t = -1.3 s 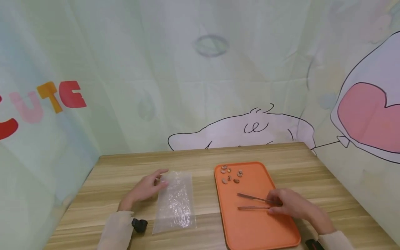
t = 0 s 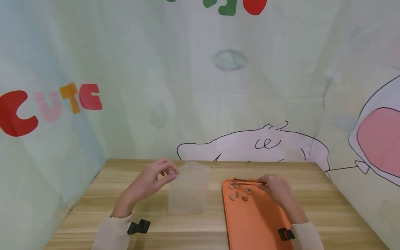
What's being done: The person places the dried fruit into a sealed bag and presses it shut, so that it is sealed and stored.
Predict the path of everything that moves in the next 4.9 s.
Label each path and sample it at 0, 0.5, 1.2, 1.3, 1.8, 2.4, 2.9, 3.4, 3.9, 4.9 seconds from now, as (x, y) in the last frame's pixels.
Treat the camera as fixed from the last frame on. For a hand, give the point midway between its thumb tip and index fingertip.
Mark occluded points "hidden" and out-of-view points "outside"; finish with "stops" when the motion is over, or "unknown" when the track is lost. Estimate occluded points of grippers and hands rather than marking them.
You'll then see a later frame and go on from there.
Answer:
metal tongs: (251, 182) (252, 183) (230, 168) (227, 171) (250, 168) (251, 182) (249, 165) (228, 169) (254, 166) (253, 169)
dried fruit piece: (233, 182) (233, 182) (201, 164) (194, 172) hidden hidden hidden hidden hidden hidden
dried fruit piece: (231, 186) (231, 186) (231, 186) (231, 186) (231, 186) (232, 183) (225, 159) (196, 174) hidden hidden
dried fruit piece: (237, 186) (237, 186) (237, 186) (237, 186) (237, 186) (237, 186) (237, 186) (237, 186) (237, 186) (230, 165)
right hand: (249, 184) (247, 184) (231, 170) (226, 172) (246, 171) (248, 183) (247, 168) (228, 171) (251, 168) (252, 171)

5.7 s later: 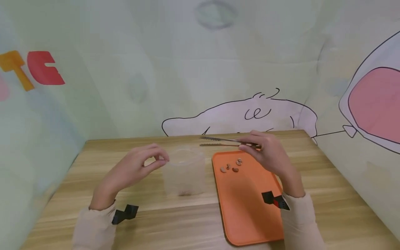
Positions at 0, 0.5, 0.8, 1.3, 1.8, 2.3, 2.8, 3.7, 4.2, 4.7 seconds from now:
clear zip bag: (184, 172) (183, 172) (182, 172) (182, 173) (185, 173) (183, 174) (183, 174) (180, 174) (171, 175) (158, 180)
metal tongs: (231, 142) (259, 151) (259, 159) (257, 145) (224, 149) (249, 147) (246, 164) (238, 143) (217, 148) (198, 148)
dried fruit piece: (239, 160) (239, 160) (240, 160) (233, 141) (191, 151) hidden hidden hidden hidden hidden
dried fruit piece: (223, 170) (223, 170) (223, 170) (223, 170) (223, 170) (223, 170) (222, 170) (195, 157) (180, 150) (180, 150)
left hand: (161, 162) (158, 162) (158, 162) (158, 163) (161, 163) (160, 163) (158, 163) (156, 162) (144, 166) (131, 170)
right hand: (231, 145) (256, 152) (257, 160) (255, 147) (226, 151) (246, 149) (243, 164) (237, 145) (216, 150) (197, 151)

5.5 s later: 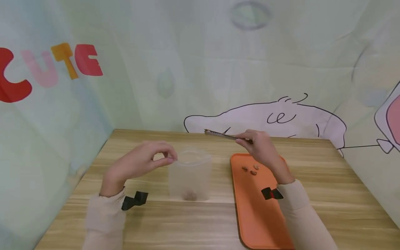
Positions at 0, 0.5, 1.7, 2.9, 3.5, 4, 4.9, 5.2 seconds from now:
clear zip bag: (190, 176) (203, 175) (197, 173) (200, 173) stops
metal tongs: (229, 137) (240, 152) (265, 160) (270, 151) (278, 167) (267, 145) (275, 164) (275, 170)
dried fruit piece: (245, 169) (245, 169) (243, 156) hidden hidden hidden hidden hidden
dried fruit piece: (256, 167) (256, 167) (256, 167) (256, 167) (256, 166) (238, 138) hidden hidden
left hand: (168, 161) (181, 160) (176, 160) stops
right hand: (227, 141) (241, 155) (264, 164) (267, 155) (274, 167) (265, 149) (272, 165) (274, 168)

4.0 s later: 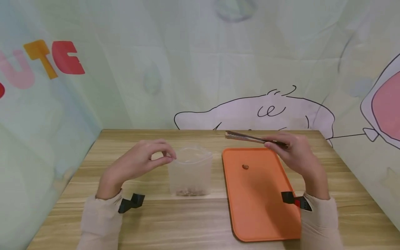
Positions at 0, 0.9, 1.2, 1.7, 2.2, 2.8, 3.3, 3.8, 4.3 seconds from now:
clear zip bag: (191, 172) (190, 174) (190, 174) (195, 175) (195, 177) (197, 178) (192, 174) (193, 174) (189, 177)
metal tongs: (256, 140) (265, 158) (266, 164) (243, 147) (267, 154) (273, 183) (277, 183) stops
dried fruit piece: (246, 167) (246, 167) (245, 166) (209, 145) hidden hidden hidden hidden hidden
left hand: (167, 160) (166, 159) (165, 159) (172, 162) (172, 163) (177, 164) (177, 161) (173, 157) (186, 158)
right hand: (254, 144) (262, 159) (265, 162) (247, 149) (264, 157) (267, 182) (235, 153) (209, 153) (193, 160)

